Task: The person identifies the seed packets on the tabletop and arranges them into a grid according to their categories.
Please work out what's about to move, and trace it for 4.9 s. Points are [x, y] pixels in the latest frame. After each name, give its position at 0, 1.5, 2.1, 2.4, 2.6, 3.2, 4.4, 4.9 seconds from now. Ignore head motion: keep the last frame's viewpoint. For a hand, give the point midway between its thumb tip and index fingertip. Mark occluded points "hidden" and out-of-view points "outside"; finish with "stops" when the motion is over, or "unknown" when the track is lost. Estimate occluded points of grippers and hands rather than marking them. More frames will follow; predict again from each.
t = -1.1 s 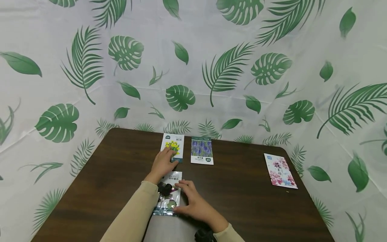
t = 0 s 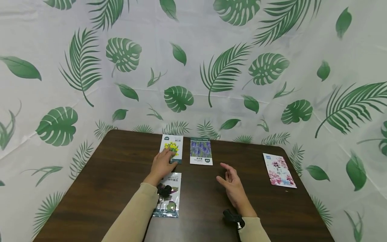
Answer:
pink cherry blossom seed packet: [279, 170] [279, 170] [278, 169] [278, 169] [278, 169] [281, 170] [272, 172] [265, 176]
right hand: [221, 170] [272, 169] [284, 172] [282, 173] [282, 173] [275, 175] [266, 179] [258, 179]

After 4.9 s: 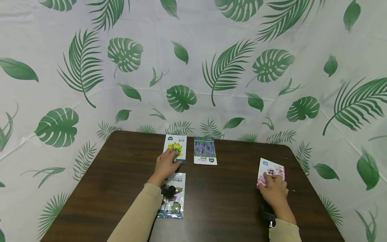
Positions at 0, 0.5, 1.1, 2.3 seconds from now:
pink cherry blossom seed packet: [271, 175] [258, 178] [245, 179] [237, 181]
right hand: [264, 179] [250, 182] [237, 183] [230, 186]

